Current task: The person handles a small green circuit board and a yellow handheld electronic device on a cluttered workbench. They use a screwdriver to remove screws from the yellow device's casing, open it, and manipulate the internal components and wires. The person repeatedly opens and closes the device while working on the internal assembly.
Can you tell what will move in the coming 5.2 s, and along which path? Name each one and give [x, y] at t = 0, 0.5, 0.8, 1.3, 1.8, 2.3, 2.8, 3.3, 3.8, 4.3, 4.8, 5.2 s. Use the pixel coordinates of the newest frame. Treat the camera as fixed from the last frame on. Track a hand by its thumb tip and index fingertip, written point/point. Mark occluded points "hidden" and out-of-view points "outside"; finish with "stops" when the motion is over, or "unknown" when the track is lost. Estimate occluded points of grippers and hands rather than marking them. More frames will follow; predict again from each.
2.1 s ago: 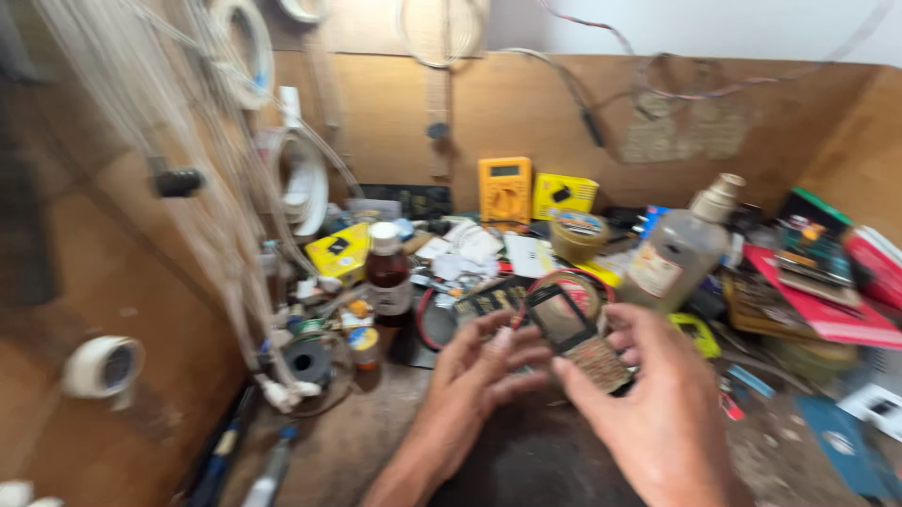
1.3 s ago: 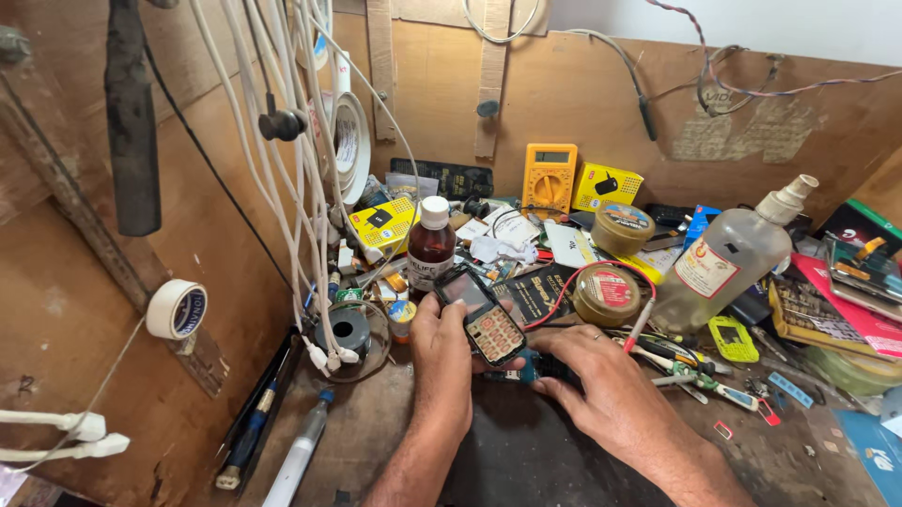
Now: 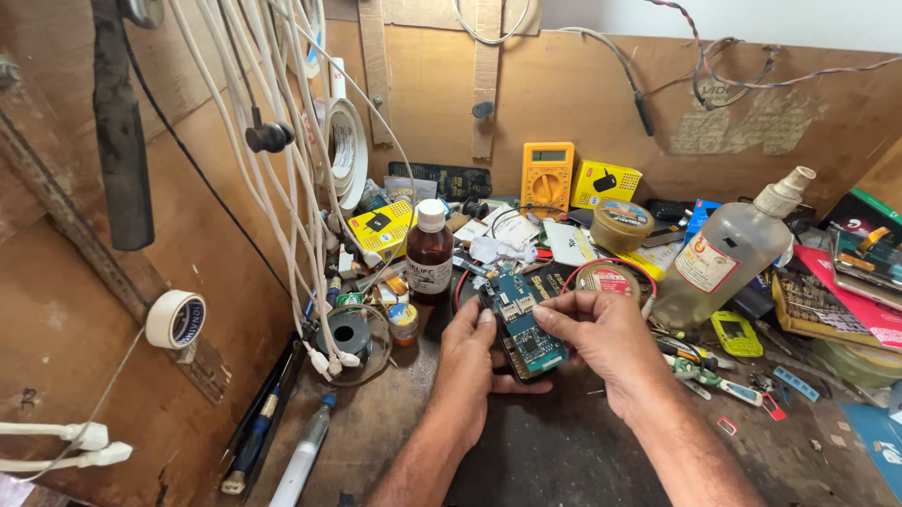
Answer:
green phone circuit board: [524, 323] [516, 327] [515, 325] [506, 321] [503, 325] [509, 328] [519, 335] [526, 329] [532, 334] [553, 336] [554, 326] [559, 331]
left hand: [485, 310]/[509, 293] [483, 310]/[510, 293] [489, 306]/[511, 301] [493, 310]/[502, 300] [510, 320]/[503, 302] [508, 305]/[519, 301] [520, 295]/[518, 288] [526, 298]/[530, 283] [534, 302]/[530, 286] [548, 319]/[556, 311] [535, 320]/[545, 312] [552, 332]/[552, 323]
right hand: [539, 312]/[540, 315] [529, 320]/[534, 321] [544, 317]/[545, 318] [514, 377]/[520, 318] [524, 367]/[528, 319] [521, 347]/[542, 346] [530, 341]/[539, 357] [537, 332]/[541, 353] [572, 303]/[569, 315] [577, 291]/[571, 295] [577, 291]/[575, 299] [568, 304]/[567, 294]

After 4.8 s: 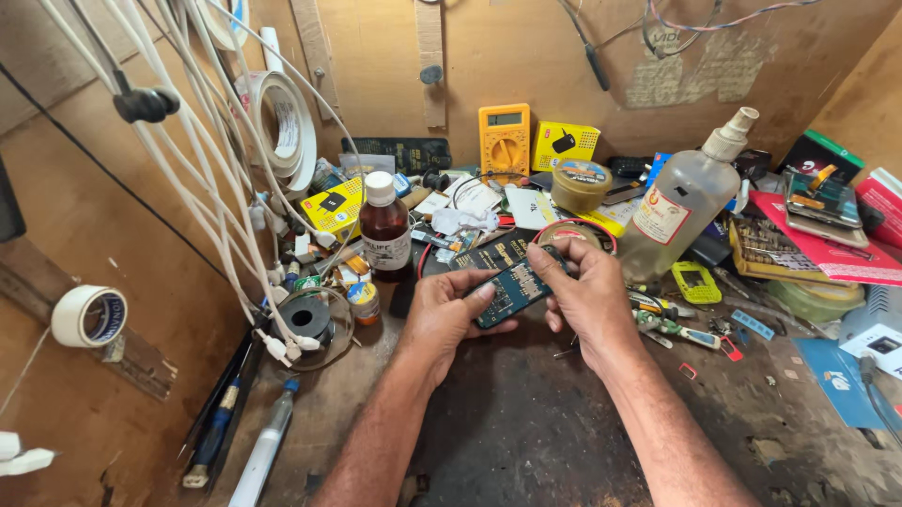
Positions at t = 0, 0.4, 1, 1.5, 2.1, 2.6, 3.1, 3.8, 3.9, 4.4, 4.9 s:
green phone circuit board: [513, 289] [518, 294] [506, 304] [510, 302] [504, 305] [502, 304] [486, 291] [482, 281] [487, 281] hidden hidden
yellow-green phone back casing: [695, 282] [695, 282] [689, 278] [699, 279] [723, 283] [647, 274] [547, 304] [524, 263] [496, 244] [478, 274] [473, 271]
left hand: [495, 284]/[505, 275] [511, 294]/[513, 286] [514, 277]/[519, 279] [514, 273]/[524, 279] [515, 274]/[521, 277] [510, 266]/[520, 273] [509, 278]/[497, 255] [452, 255]/[479, 243] [455, 258]/[473, 239] [454, 254]/[469, 235] [450, 247]/[472, 232]
right hand: [532, 251]/[532, 259] [523, 265]/[523, 255] [680, 268]/[709, 267] [684, 292]/[722, 277] [732, 292]/[771, 280] [694, 305]/[706, 285] [572, 285]/[548, 303] [553, 259]/[525, 256] [514, 268]/[506, 247] [475, 304]/[498, 251] [490, 298]/[511, 267]

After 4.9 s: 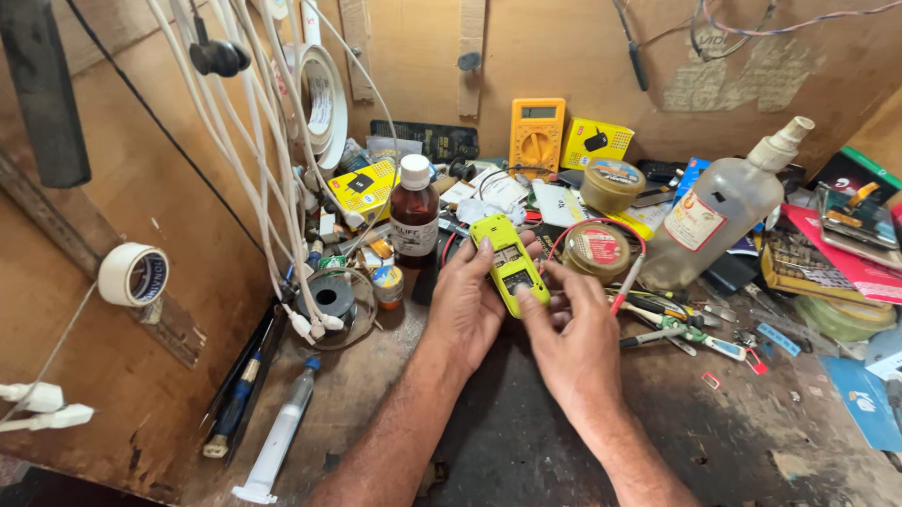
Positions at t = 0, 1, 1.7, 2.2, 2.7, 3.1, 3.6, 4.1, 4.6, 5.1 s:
yellow-green phone back casing: [509, 263] [540, 266] [741, 310] [767, 320] [767, 333] stops
left hand: [484, 238]/[506, 225] [494, 242]/[525, 234] [476, 241]/[504, 227] [473, 241]/[500, 227] [478, 243]/[505, 232] [479, 242]/[505, 232] [477, 242]/[505, 228] [480, 243]/[510, 234] [479, 243]/[514, 236] [482, 245]/[517, 238]
right hand: [522, 292]/[545, 263] [534, 309]/[555, 280] [741, 350]/[781, 325] [752, 340]/[770, 314] [698, 351]/[693, 333] [708, 350]/[678, 330] [695, 307]/[679, 290] [678, 296]/[660, 277] [647, 288]/[654, 279] [673, 287]/[651, 271]

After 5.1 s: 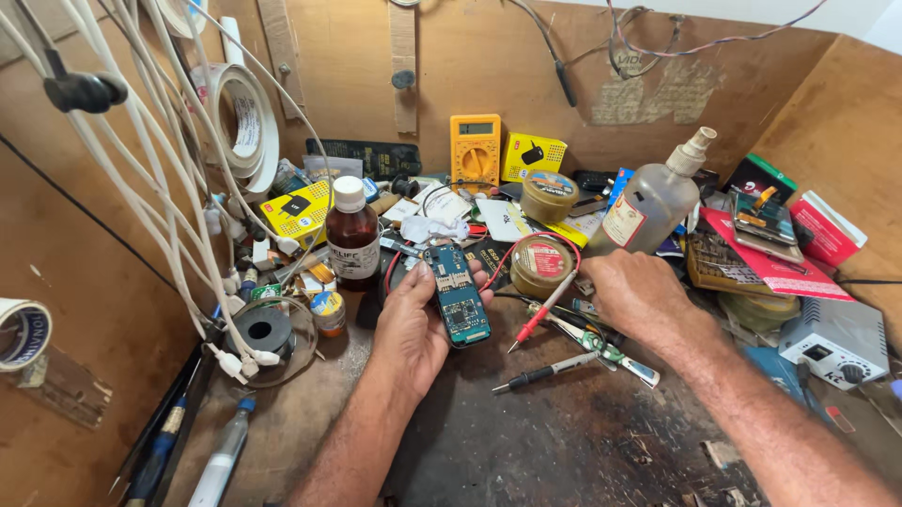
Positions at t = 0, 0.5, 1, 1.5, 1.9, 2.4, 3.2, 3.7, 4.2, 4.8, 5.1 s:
green phone circuit board: [457, 293] [457, 294] [457, 294] [457, 294] [460, 293] [446, 287] [430, 286] stops
small silver metal shield plate: [585, 286] [585, 286] [586, 289] [590, 281] [589, 281] [485, 291] [462, 287] [466, 290] [461, 293] stops
left hand: [419, 263]/[454, 253] [420, 262]/[454, 253] [420, 262]/[455, 252] [419, 261]/[455, 253] [423, 266]/[459, 256] [433, 266]/[432, 258] [430, 275]/[404, 257] stops
right hand: [606, 290]/[585, 276] [605, 303]/[580, 264] [603, 300]/[566, 266] [575, 296]/[589, 285] [585, 288]/[607, 282] [490, 288]/[484, 275] [470, 292]/[466, 269] [469, 306]/[470, 269] [463, 313]/[462, 279] stops

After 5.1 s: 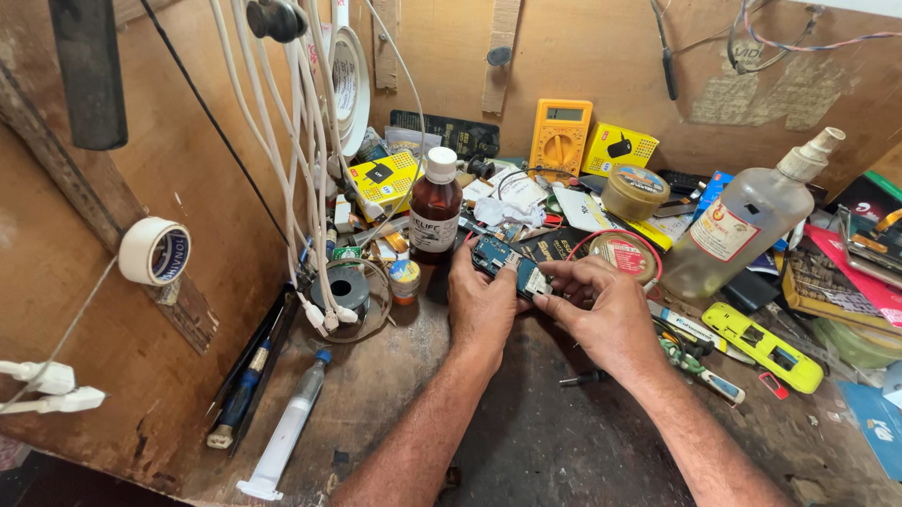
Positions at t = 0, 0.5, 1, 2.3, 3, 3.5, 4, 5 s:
green phone circuit board: [510, 269] [509, 269] [508, 268] [510, 270] [500, 268] [498, 271] [496, 267] [556, 270]
small silver metal shield plate: [537, 283] [534, 283] [533, 282] [535, 282] [519, 269] [517, 274] hidden hidden
left hand: [512, 265]/[490, 236] [512, 262]/[492, 237] [512, 266]/[488, 238] [527, 276]/[498, 241] [524, 276]/[492, 239] [509, 280]/[469, 235] [516, 278]/[472, 234] [549, 279]/[553, 273]
right hand: [538, 302]/[540, 271] [537, 304]/[538, 271] [538, 305]/[539, 269] [554, 296]/[557, 256] [536, 310]/[533, 272] [532, 308]/[532, 273] [540, 308]/[523, 277] [567, 287]/[567, 293]

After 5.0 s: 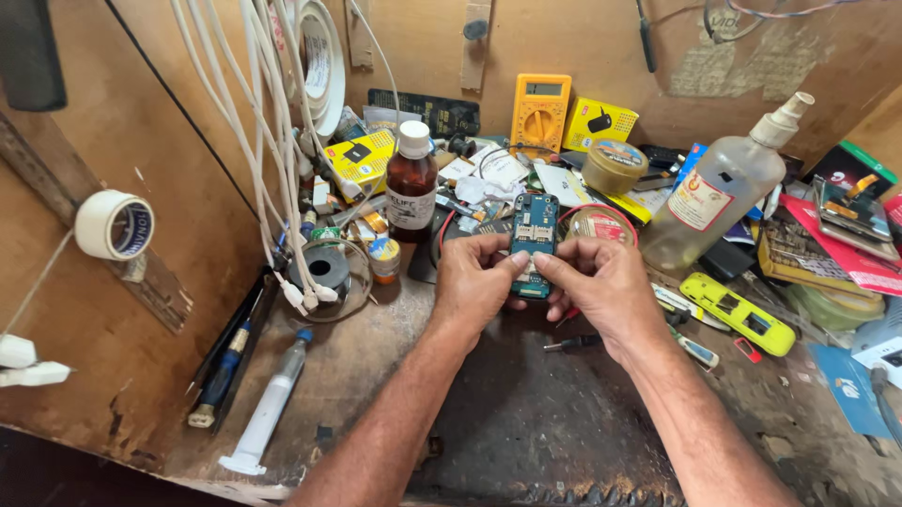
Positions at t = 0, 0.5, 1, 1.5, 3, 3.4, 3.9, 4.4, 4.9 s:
green phone circuit board: [531, 245] [535, 244] [534, 243] [531, 245] [535, 260] [541, 265] [533, 262] [535, 258] [522, 261]
yellow-green phone back casing: [737, 313] [737, 313] [737, 313] [737, 313] [737, 313] [729, 306] [743, 312] [629, 274] [558, 249]
small silver metal shield plate: hidden hidden [530, 267] hidden [539, 277] [546, 283] [534, 283] [537, 276] [528, 276]
left hand: [525, 254]/[530, 248] [524, 254]/[526, 244] [524, 253]/[530, 247] [524, 257]/[512, 246] [536, 263]/[510, 222] [543, 268]/[527, 219] [523, 238]/[531, 230] [501, 226]/[536, 230] [487, 221]/[530, 229]
right hand: [541, 261]/[543, 267] [539, 259]/[541, 263] [543, 256]/[536, 260] [536, 258]/[535, 262] [606, 252]/[605, 238] [721, 330]/[737, 291] [739, 340]/[765, 299] [623, 304]/[650, 261] [544, 272]/[578, 233]

